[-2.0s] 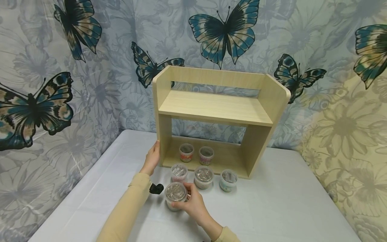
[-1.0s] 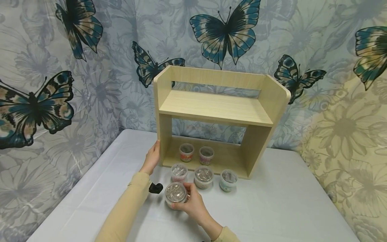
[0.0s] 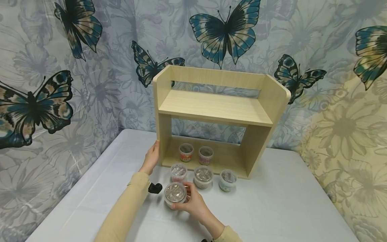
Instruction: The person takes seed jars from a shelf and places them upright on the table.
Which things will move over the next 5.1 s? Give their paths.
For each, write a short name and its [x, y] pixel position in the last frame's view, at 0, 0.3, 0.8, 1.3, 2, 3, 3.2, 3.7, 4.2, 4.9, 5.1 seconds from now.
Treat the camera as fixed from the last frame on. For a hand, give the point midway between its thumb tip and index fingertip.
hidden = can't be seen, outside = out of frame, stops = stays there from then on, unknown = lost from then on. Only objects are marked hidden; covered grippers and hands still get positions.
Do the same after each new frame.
clear seed jar with purple label: [206, 155] [206, 155] [206, 155] [206, 155] [206, 155] [206, 155] [206, 155] [206, 155] [206, 153] [202, 150] [197, 154]
right hand: [182, 194] [189, 187] [203, 169] [218, 152] [216, 152] [212, 154] [212, 153] [212, 153] [212, 151] [206, 150] [202, 152]

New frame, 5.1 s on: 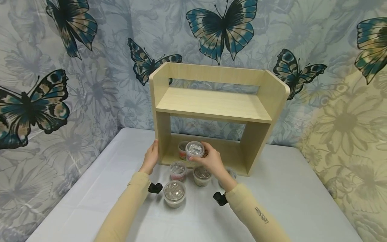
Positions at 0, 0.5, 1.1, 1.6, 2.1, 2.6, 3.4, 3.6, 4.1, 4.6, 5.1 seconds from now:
clear seed jar with purple label: [195, 152] [194, 165] [199, 180] [202, 188] [203, 193] [205, 195] stops
right hand: [200, 151] [199, 163] [205, 179] [208, 188] [209, 192] [210, 196] [210, 197] [210, 197] [210, 197] [213, 184] [211, 167]

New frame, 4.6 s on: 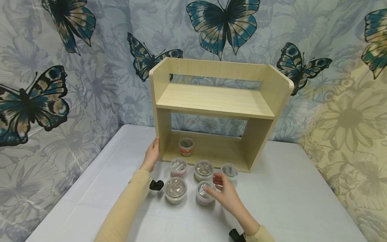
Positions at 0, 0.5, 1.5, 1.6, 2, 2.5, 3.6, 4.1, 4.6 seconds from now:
right hand: [214, 182] [213, 164] [201, 148] [200, 147] [198, 146] [196, 145] [192, 147] [192, 146] [197, 140]

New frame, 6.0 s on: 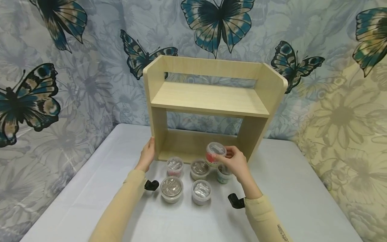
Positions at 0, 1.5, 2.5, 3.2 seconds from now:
clear seed jar with red label: [215, 154] [228, 189] [229, 194] [229, 195]
right hand: [223, 152] [237, 189] [237, 193] [237, 195]

